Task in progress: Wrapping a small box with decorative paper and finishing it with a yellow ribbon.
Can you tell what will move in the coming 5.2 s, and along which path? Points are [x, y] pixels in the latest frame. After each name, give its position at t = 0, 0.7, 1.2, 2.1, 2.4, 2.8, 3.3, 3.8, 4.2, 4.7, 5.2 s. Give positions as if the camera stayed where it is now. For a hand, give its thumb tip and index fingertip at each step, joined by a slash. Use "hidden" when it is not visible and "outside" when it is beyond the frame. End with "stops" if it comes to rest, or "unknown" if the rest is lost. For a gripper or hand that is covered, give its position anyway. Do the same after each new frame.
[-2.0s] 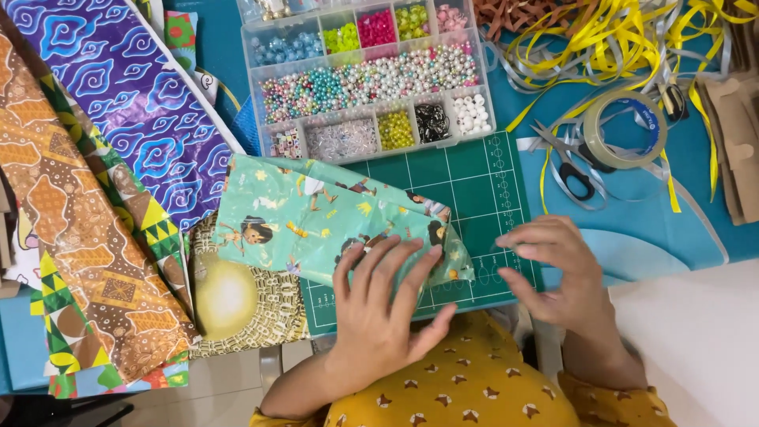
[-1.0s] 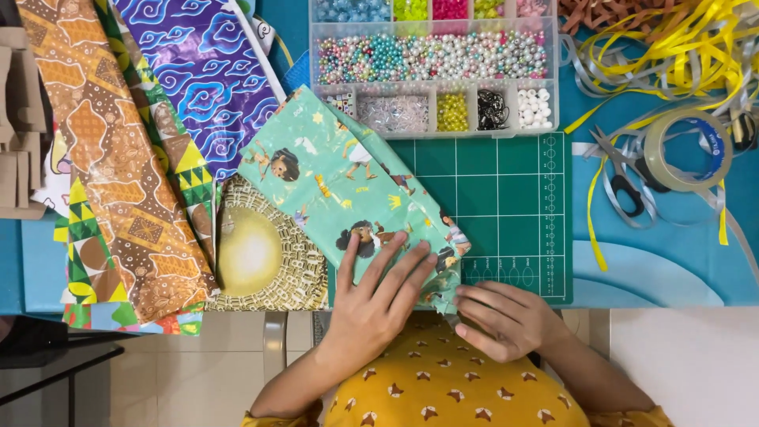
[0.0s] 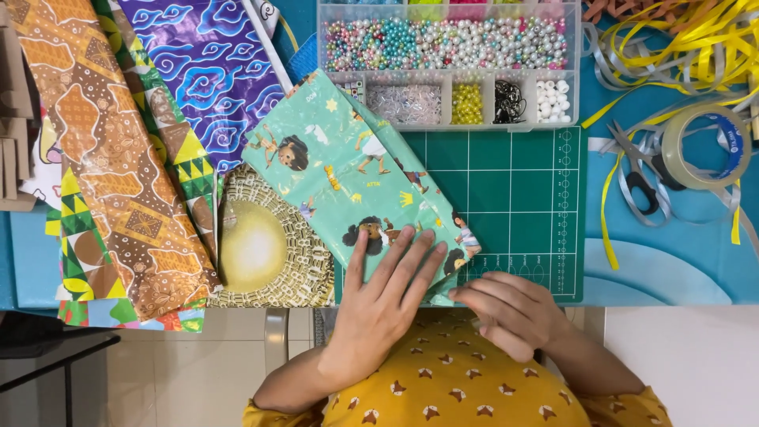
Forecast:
box wrapped in mint green cartoon paper: [361, 190] [362, 191] [363, 190] [362, 190] [362, 190] [362, 191] [361, 191] [362, 193] [369, 204] [346, 249] [410, 216]
left hand: [423, 275]/[442, 244] [432, 287]/[433, 253] [436, 282]/[434, 253] [433, 283]/[434, 252] [433, 287]/[434, 252] [435, 274]/[434, 253] [436, 279]/[427, 262] [445, 281]/[422, 273] [440, 293]/[438, 295] [291, 350]/[304, 359] [264, 245]/[310, 231]
right hand: [478, 323]/[460, 293] [454, 287]/[467, 294] [441, 276]/[465, 260] [442, 282]/[453, 279] [438, 276]/[457, 272] [443, 287]/[457, 275] [439, 255]/[451, 259] [439, 251]/[438, 225] [444, 193]/[443, 169] [429, 218]/[415, 158] [515, 260]/[539, 192]

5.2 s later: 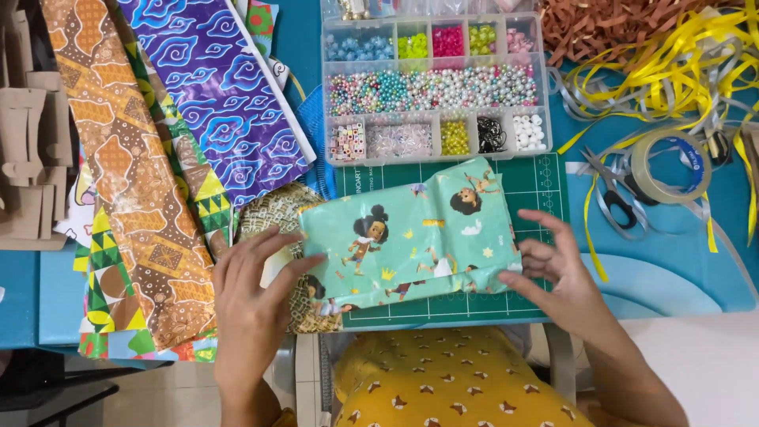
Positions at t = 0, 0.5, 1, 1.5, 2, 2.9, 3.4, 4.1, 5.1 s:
box wrapped in mint green cartoon paper: [406, 240] [412, 234] [413, 245] [414, 247] [404, 250] [398, 249] [396, 250] [392, 251] [379, 240]
left hand: [275, 270]/[316, 255] [441, 303]/[414, 191] [445, 307]/[455, 222] [481, 317]/[485, 226] [469, 291]/[467, 252] [452, 278]/[448, 282] [445, 273]/[449, 280] [445, 294]/[440, 298] [445, 319]/[409, 312]
right hand: [505, 277]/[521, 214] [499, 228]/[528, 199] [504, 243]/[524, 227] [494, 231]/[520, 205] [465, 236]/[494, 212] [457, 325]/[468, 287] [461, 303]/[464, 292] [481, 327]/[490, 310] [456, 313]/[462, 306]

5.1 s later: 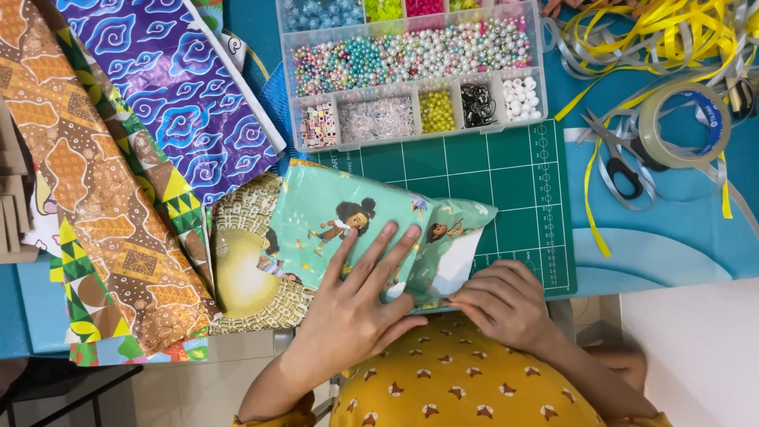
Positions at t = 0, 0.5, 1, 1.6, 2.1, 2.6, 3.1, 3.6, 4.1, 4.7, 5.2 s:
left hand: [433, 318]/[395, 311] [416, 296]/[401, 301] [402, 298]/[407, 286] [402, 284]/[420, 252] [401, 278]/[421, 249] [419, 273]/[434, 248] [411, 267]/[432, 237] [411, 257]/[440, 231] [411, 257]/[432, 237] [416, 259]/[434, 235] [413, 259]/[414, 232]
right hand: [448, 303]/[454, 296] [439, 261]/[437, 255] [432, 256]/[420, 248] [409, 287]/[443, 241] [421, 261]/[446, 240] [434, 257]/[463, 242] [447, 240]/[460, 217] [456, 247]/[472, 242] [459, 238]/[466, 232] [433, 277]/[437, 274] [421, 285]/[418, 276]

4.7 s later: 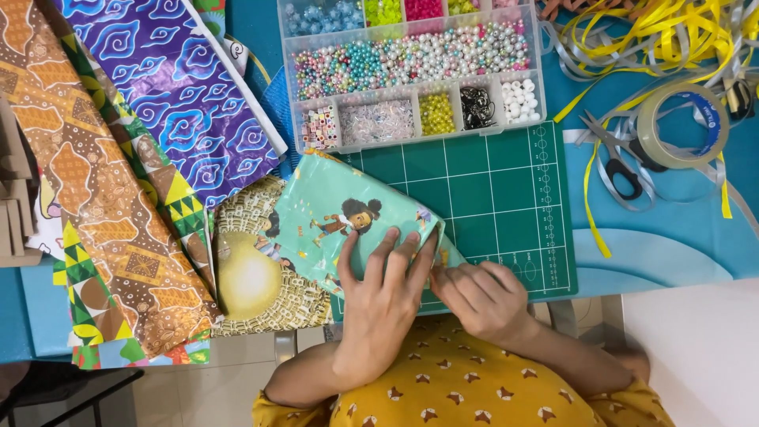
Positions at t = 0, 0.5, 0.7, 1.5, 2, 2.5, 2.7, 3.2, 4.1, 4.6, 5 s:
box wrapped in mint green cartoon paper: [358, 225] [355, 226] [354, 225] [348, 226] stops
left hand: [415, 258]/[433, 233] [413, 257]/[413, 230] [408, 258]/[417, 225] [401, 277]/[400, 243] [386, 273]/[401, 243] [384, 275]/[401, 244] [387, 278]/[400, 245] [388, 276]/[401, 244] [391, 271]/[402, 243] [381, 277]/[401, 246] [382, 282]/[401, 248]
right hand: [432, 276]/[436, 273] [420, 284]/[418, 275] [416, 271]/[426, 269] [415, 290]/[405, 277] [416, 313]/[407, 277] [442, 324]/[428, 314] [437, 320]/[427, 314] [429, 302]/[407, 289] [415, 307]/[401, 292] [415, 308]/[394, 299] [428, 310]/[421, 305]

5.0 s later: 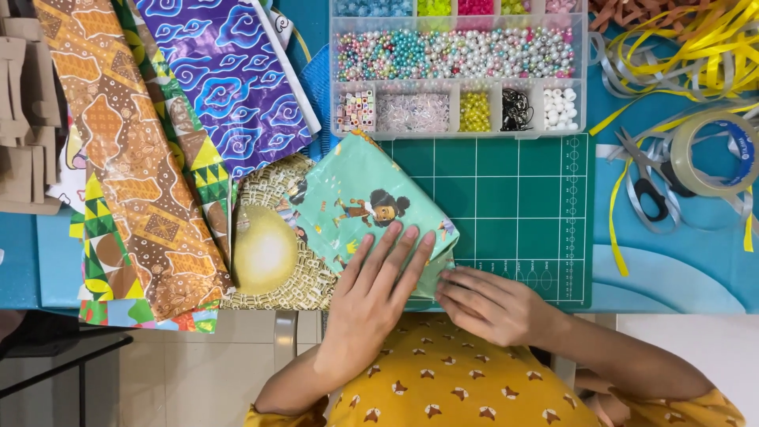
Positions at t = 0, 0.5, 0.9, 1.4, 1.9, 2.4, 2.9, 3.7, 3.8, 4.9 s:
left hand: [407, 270]/[430, 238] [412, 265]/[429, 236] [415, 262]/[431, 231] [418, 263]/[430, 232] [409, 269]/[431, 235] [417, 259]/[431, 231] [413, 258]/[430, 231] [414, 269]/[434, 234] [402, 282]/[438, 244] [423, 278]/[428, 253]
right hand: [444, 305]/[438, 299] [431, 307]/[432, 274] [443, 274]/[431, 264] [433, 267]/[436, 270] [428, 270]/[435, 268] [426, 270]/[440, 259] [453, 310]/[445, 302] [450, 335]/[463, 332] [449, 332]/[460, 328] [431, 267]/[445, 235]

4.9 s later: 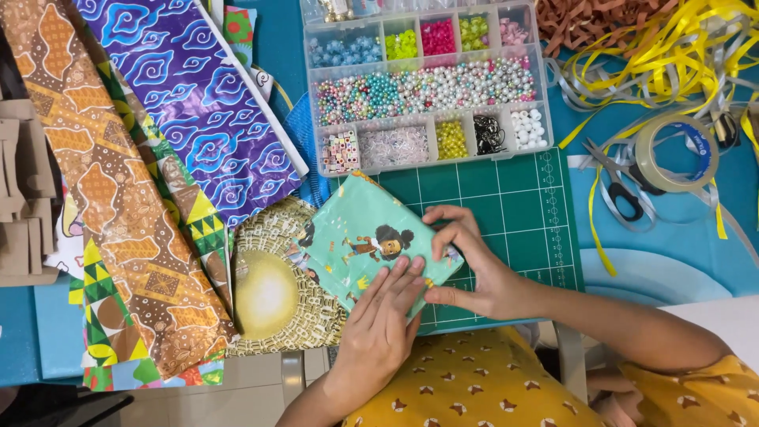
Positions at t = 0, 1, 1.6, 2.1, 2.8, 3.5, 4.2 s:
roll of clear tape: [676, 152] [709, 146] [633, 209] [520, 329] [570, 375] [536, 391] [578, 403]
left hand: [421, 305]/[422, 281] [433, 315]/[452, 302] [523, 354]/[483, 244] [523, 353]/[501, 245] [566, 404]/[534, 274] [533, 424]/[534, 275] outside/[549, 286]
right hand: [427, 293]/[436, 261] [638, 174]/[670, 159] [608, 268]/[622, 248] [552, 351]/[520, 292] [535, 323]/[528, 306] [544, 289]/[540, 284] [560, 285]/[544, 249]

